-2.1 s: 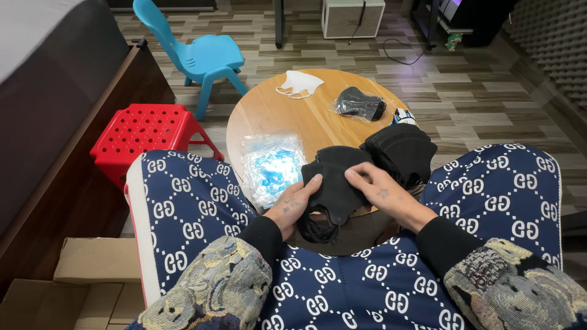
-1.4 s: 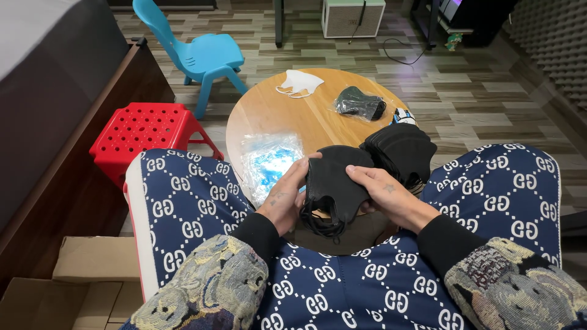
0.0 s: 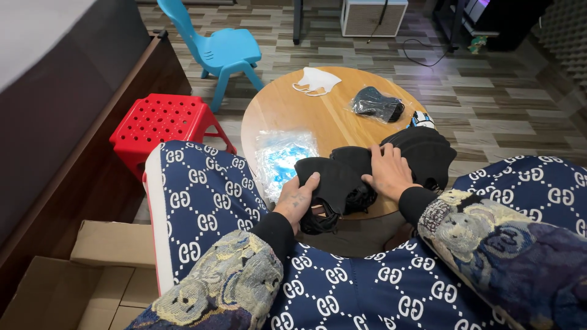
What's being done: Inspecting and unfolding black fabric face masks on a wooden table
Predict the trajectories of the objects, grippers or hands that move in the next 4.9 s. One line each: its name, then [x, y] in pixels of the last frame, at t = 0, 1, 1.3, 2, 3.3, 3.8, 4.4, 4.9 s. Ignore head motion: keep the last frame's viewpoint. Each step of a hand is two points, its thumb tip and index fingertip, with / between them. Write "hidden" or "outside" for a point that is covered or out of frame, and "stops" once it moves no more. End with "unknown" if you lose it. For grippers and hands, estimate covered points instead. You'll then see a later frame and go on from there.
stack of black face masks: [326, 186] [325, 183] [327, 185] [339, 197] [349, 194] [348, 194] [344, 199] [343, 198]
black face mask: [413, 151] [387, 162] [363, 185] [346, 188] hidden hidden hidden hidden
left hand: [318, 172]/[311, 177] [320, 167]/[313, 172] [328, 168]/[322, 174] [352, 173]/[342, 177] [322, 155]/[336, 155] [342, 159]/[349, 167] [351, 186]/[344, 194] [350, 186]/[345, 193]
right hand: [365, 177]/[372, 151] [412, 151]/[407, 146] [375, 169]/[367, 160] [360, 177]/[365, 173] [363, 174]/[353, 185] [362, 172]/[355, 184] [360, 175]/[354, 181] [359, 177]/[352, 185]

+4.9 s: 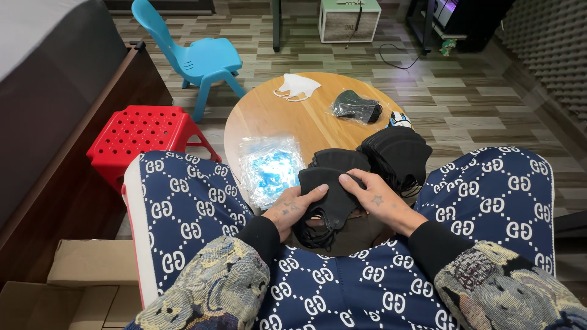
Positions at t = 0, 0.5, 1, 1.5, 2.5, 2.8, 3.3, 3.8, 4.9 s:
stack of black face masks: [327, 198] [302, 187] [304, 191] [305, 188] [316, 198] [323, 199] [333, 192] [333, 193] [340, 188]
black face mask: hidden hidden [395, 149] [345, 160] [331, 190] [331, 192] hidden hidden hidden
left hand: [331, 185]/[328, 193] [301, 172]/[295, 180] [305, 176]/[297, 183] [303, 173]/[296, 182] [330, 173]/[325, 186] [330, 171]/[319, 181] [301, 156]/[310, 151] [305, 154]/[320, 157] [266, 192]/[246, 193]
right hand: [340, 177]/[335, 185] [348, 174]/[350, 163] [349, 173]/[354, 151] [355, 152]/[358, 144] [340, 178]/[347, 175] [338, 177]/[344, 172] [345, 171]/[339, 184] [341, 171]/[337, 182] [343, 172]/[346, 173]

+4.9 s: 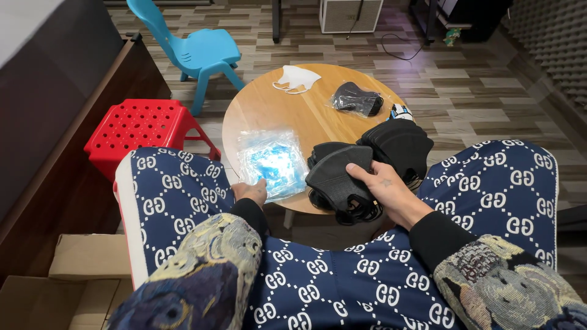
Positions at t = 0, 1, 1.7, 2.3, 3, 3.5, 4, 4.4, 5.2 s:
stack of black face masks: [339, 182] [341, 179] [340, 181] [340, 181] [340, 181] [366, 150] [377, 133] [368, 135] [346, 165]
clear plastic bag: [271, 167] [273, 165] [272, 167] [273, 169] [280, 178] [296, 169] [328, 171] [328, 174] [328, 176]
left hand: [266, 186]/[246, 187] [252, 185]/[253, 187] [253, 174]/[250, 172] [267, 173]/[256, 166] [280, 171]/[281, 166] [305, 145]/[298, 144] [326, 159]/[321, 156] [330, 166]/[326, 159] [339, 162]/[335, 157]
right hand: [342, 165]/[346, 166] [342, 167]/[346, 167] [341, 167]/[346, 166] [342, 168]/[346, 168] [341, 167]/[345, 166] [366, 134]/[368, 132] [379, 121]/[381, 111] [363, 128]/[357, 117] [354, 164]/[352, 158]

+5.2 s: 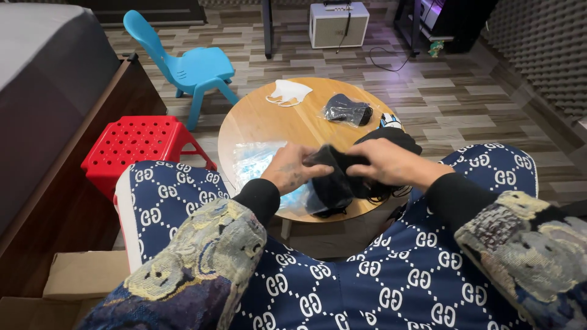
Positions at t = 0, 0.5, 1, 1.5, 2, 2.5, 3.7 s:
stack of black face masks: [339, 174] [331, 195] [337, 181] [329, 182] [308, 155] [338, 139] hidden
clear plastic bag: [323, 185] [325, 195] [335, 180] [332, 181] [312, 155] [339, 135] hidden
left hand: [333, 171]/[328, 166] [343, 182]/[339, 159] [317, 170]/[308, 165] [329, 168]/[320, 167] [291, 140]/[288, 143] [316, 134]/[317, 141] [309, 188]/[302, 188]
right hand: [347, 172]/[345, 167] [341, 185]/[338, 184] [353, 177]/[353, 180] [327, 177]/[332, 182] [374, 156]/[367, 160] [349, 164]/[352, 164] unknown

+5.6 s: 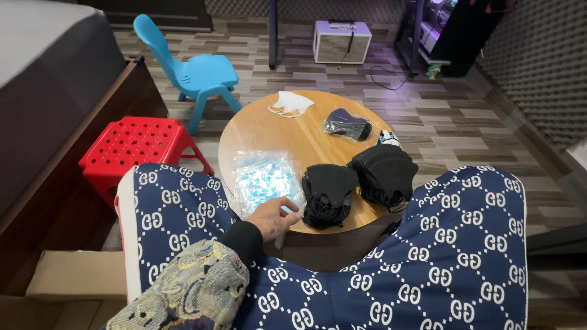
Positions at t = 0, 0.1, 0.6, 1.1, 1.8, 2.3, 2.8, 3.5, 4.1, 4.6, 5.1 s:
black face mask: hidden hidden hidden [329, 183] [330, 183] [326, 182] [289, 200] [293, 204] [292, 204] [281, 197] [286, 201]
black face mask: hidden hidden hidden hidden hidden hidden hidden [329, 184] [329, 185] [336, 188] [307, 204]
left hand: [301, 215]/[296, 211] [299, 212]/[296, 209] [298, 212]/[295, 209] [299, 215]/[297, 212] [299, 215]/[297, 213] [303, 187]/[290, 189] [290, 192]/[282, 196] [292, 197]/[281, 199] [290, 198]/[282, 201] [280, 188]/[271, 195] [309, 187]/[301, 194]
right hand: [545, 139]/[532, 130] [519, 138]/[508, 129] [345, 191]/[341, 183] [334, 213]/[335, 199] [346, 201]/[345, 197] [351, 184]/[349, 181] [345, 195]/[341, 191] [336, 212]/[336, 194] [343, 201]/[344, 194] [363, 180]/[357, 175] [329, 199]/[328, 197]

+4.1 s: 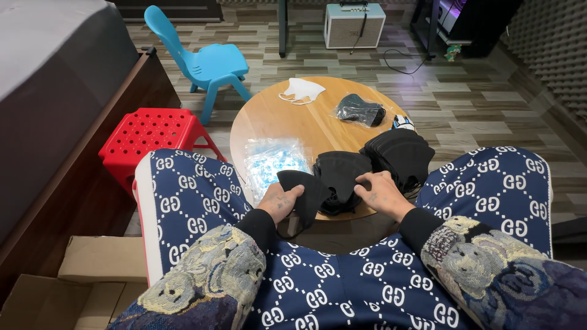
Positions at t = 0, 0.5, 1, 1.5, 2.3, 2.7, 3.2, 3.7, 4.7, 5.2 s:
black face mask: [305, 191] [294, 183] [299, 187] [302, 188] [330, 191] [331, 191] [301, 186] stops
black face mask: [342, 171] [349, 174] [320, 189] [324, 192] hidden hidden hidden hidden hidden hidden
black face mask: hidden hidden hidden hidden hidden hidden hidden [342, 171] [344, 173] [321, 192]
left hand: [302, 184]/[295, 187] [292, 174]/[284, 182] [321, 172]/[314, 181] [315, 160]/[311, 181] [306, 161]/[313, 167] [308, 160]/[317, 166] [297, 172]/[293, 184] [302, 174]/[295, 185] [300, 174]/[290, 185] [315, 173]/[308, 182]
right hand: [357, 187]/[357, 181] [377, 166]/[371, 161] [342, 184]/[341, 183] [342, 186]/[338, 190] [344, 181]/[336, 190] [341, 180]/[335, 190] [341, 174]/[341, 175] [349, 195]/[349, 180] [364, 174]/[367, 161] [343, 183]/[339, 183]

